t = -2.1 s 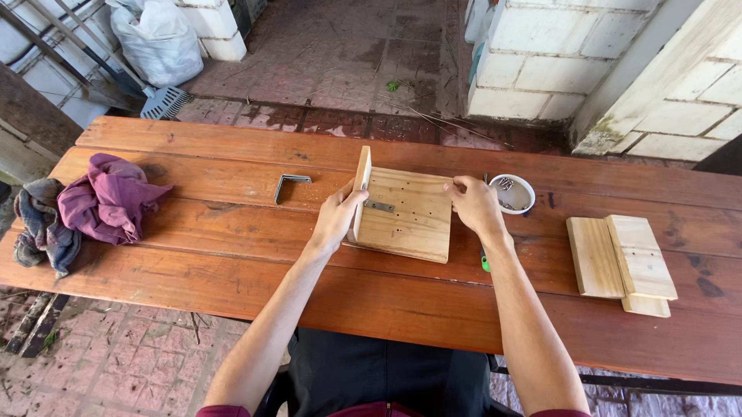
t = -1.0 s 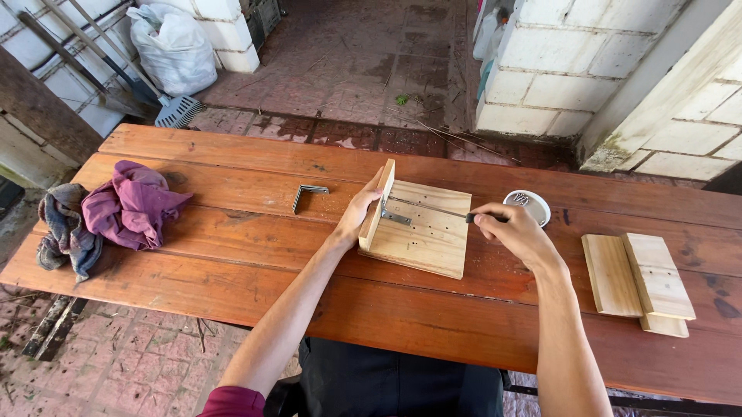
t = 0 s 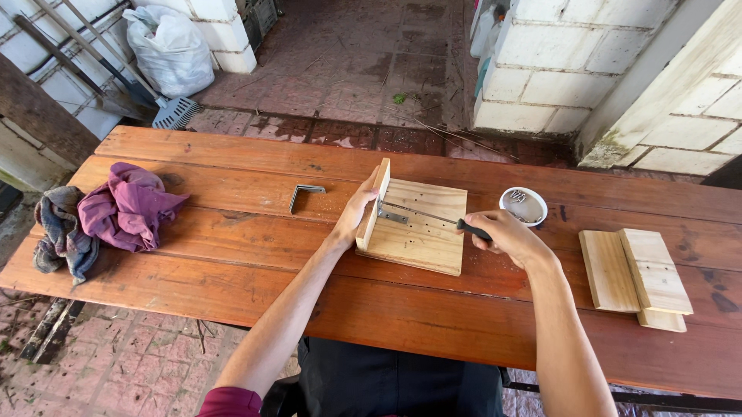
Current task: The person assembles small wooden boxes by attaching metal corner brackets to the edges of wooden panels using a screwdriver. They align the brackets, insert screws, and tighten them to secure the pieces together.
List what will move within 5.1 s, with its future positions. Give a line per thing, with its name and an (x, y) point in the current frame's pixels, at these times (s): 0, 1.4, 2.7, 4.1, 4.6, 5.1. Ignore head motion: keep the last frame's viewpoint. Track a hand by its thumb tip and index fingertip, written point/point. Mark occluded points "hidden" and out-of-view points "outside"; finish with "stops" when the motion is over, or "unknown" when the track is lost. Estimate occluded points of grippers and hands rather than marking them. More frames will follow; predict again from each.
screwdriver with black and green handle: (452, 222) (449, 218) (447, 220) (497, 219) (503, 242) (503, 242)
right hand: (465, 218)/(459, 233) (450, 230)/(461, 220) (452, 229)/(450, 219) (476, 226)/(489, 220) (384, 195)/(386, 208) (384, 199)/(383, 209)

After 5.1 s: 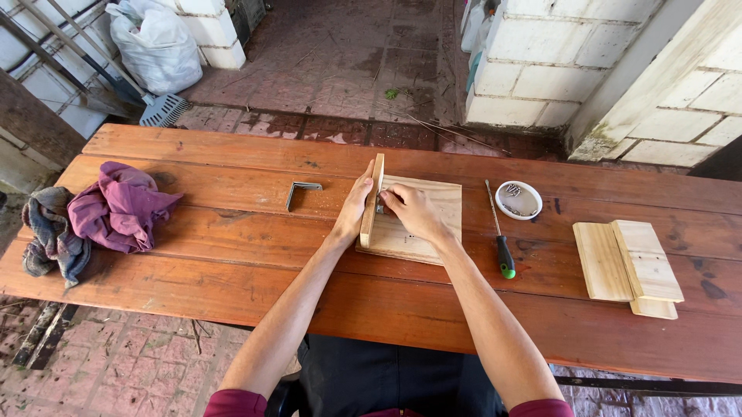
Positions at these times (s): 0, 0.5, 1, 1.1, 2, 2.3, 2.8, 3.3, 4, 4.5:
screwdriver with black and green handle: (500, 235) (500, 235) (500, 235) (500, 235) (500, 235) (500, 235) (500, 235) (499, 231) (454, 213) (452, 214)
small metal screw: (381, 193) (381, 196) (380, 193) (383, 188) (419, 183) (527, 189) (522, 193) hidden hidden hidden
left hand: (372, 178)/(376, 159) (372, 178)/(376, 159) (377, 179)/(381, 155) (371, 178)/(375, 158) (374, 176)/(378, 157) (380, 182)/(382, 161) (388, 182)/(389, 160) (382, 183)/(384, 166) (374, 184)/(377, 165) (373, 184)/(377, 165)
right hand: (383, 194)/(382, 204) (375, 201)/(380, 193) (381, 197)/(381, 192) (385, 190)/(381, 194) (421, 189)/(421, 177) (536, 181)/(530, 178) (520, 199)/(518, 198) (497, 256)/(510, 240) (469, 212)/(466, 220) (466, 212)/(463, 220)

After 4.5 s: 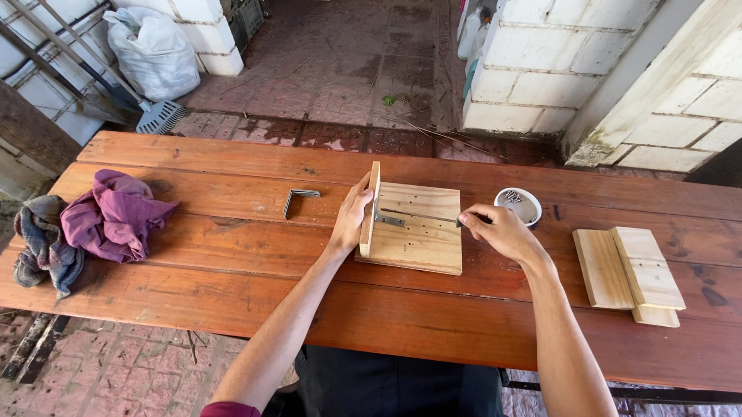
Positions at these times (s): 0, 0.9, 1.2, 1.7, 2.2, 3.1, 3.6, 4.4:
right hand: (463, 219)/(460, 227) (462, 220)/(458, 229) (461, 220)/(459, 231) (457, 222)/(455, 233) (451, 220)/(460, 209) (457, 233)/(459, 220) (463, 222)/(461, 220) (455, 229)/(463, 216)

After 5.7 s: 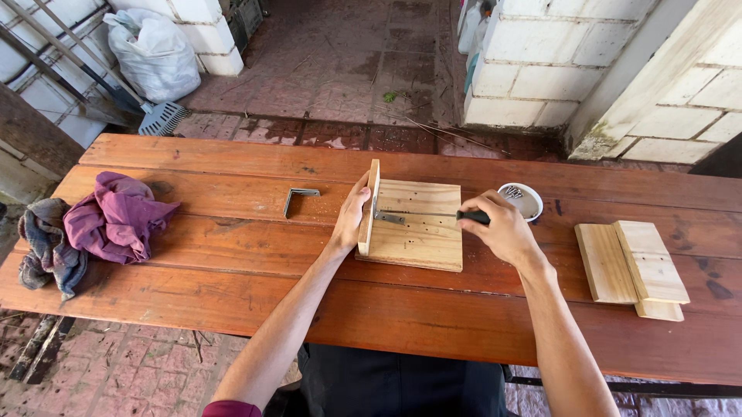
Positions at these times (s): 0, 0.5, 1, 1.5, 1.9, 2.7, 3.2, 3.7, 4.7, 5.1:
screwdriver with black and green handle: (448, 214) (449, 219) (447, 216) (448, 218) (483, 224) (503, 246) stops
small metal screw: hidden hidden hidden hidden hidden hidden (379, 209) (379, 209) (419, 202) (524, 202)
right hand: (460, 223)/(461, 209) (452, 230)/(463, 221) (453, 222)/(460, 214) (460, 226)/(457, 216) (481, 234)/(486, 217) (399, 206)/(400, 210) (376, 214)/(379, 205) (377, 214)/(380, 207) (420, 206)/(419, 204) (526, 203)/(522, 199)

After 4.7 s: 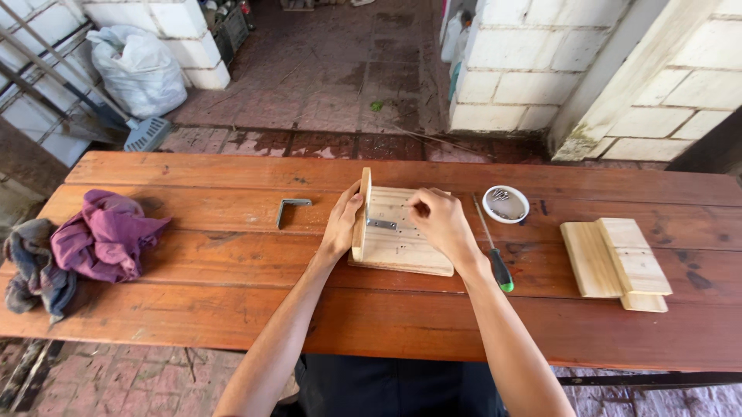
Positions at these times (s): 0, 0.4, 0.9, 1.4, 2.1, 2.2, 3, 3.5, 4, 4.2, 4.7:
screwdriver with black and green handle: (492, 246) (492, 246) (492, 246) (497, 245) (503, 232) stops
narrow wooden panel: (362, 214) (367, 215) (370, 218) (368, 216) (354, 216) (346, 214) (459, 211) (603, 253) (601, 252) stops
small metal screw: (409, 206) (511, 202) (502, 201) hidden hidden hidden hidden hidden hidden hidden hidden
left hand: (360, 193)/(364, 179) (370, 198)/(372, 184) (367, 197)/(371, 182) (367, 195)/(370, 182) (357, 207)/(354, 201) (347, 205)/(345, 201) (378, 216)/(366, 204) (378, 205)/(362, 184) (377, 207)/(368, 190) (373, 202)/(373, 198) (373, 226)/(374, 217)
right hand: (411, 210)/(410, 208) (512, 203)/(508, 199) (501, 204)/(500, 202) (491, 251)/(493, 246) (463, 251)/(475, 237) (451, 251)/(459, 237) (454, 261)/(487, 231) (585, 281)/(617, 267) (583, 270)/(614, 270) (551, 260)/(580, 255) (438, 231)/(443, 219)

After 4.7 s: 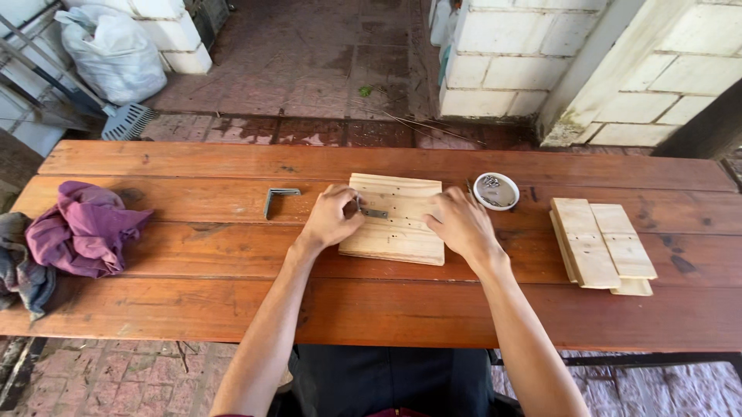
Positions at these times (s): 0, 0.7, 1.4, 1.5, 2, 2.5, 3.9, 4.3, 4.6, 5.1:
screwdriver with black and green handle: (471, 191) (463, 156) (372, 168) (370, 170) (356, 168) (363, 166) stops
left hand: (361, 215)/(362, 206) (360, 207)/(359, 183) (362, 212)/(370, 201) (362, 210)/(371, 201) (360, 212)/(368, 205) (365, 213)/(369, 205) (365, 217)/(367, 197) (369, 217)/(368, 200) stops
right hand: (427, 219)/(431, 207) (464, 150)/(481, 132) (370, 146)/(367, 121) (371, 143)/(360, 129) (350, 124)/(351, 125) (359, 117)/(362, 119) (369, 108)/(358, 122) (369, 109)/(350, 133) (363, 112)/(362, 119) (368, 109)/(366, 117)

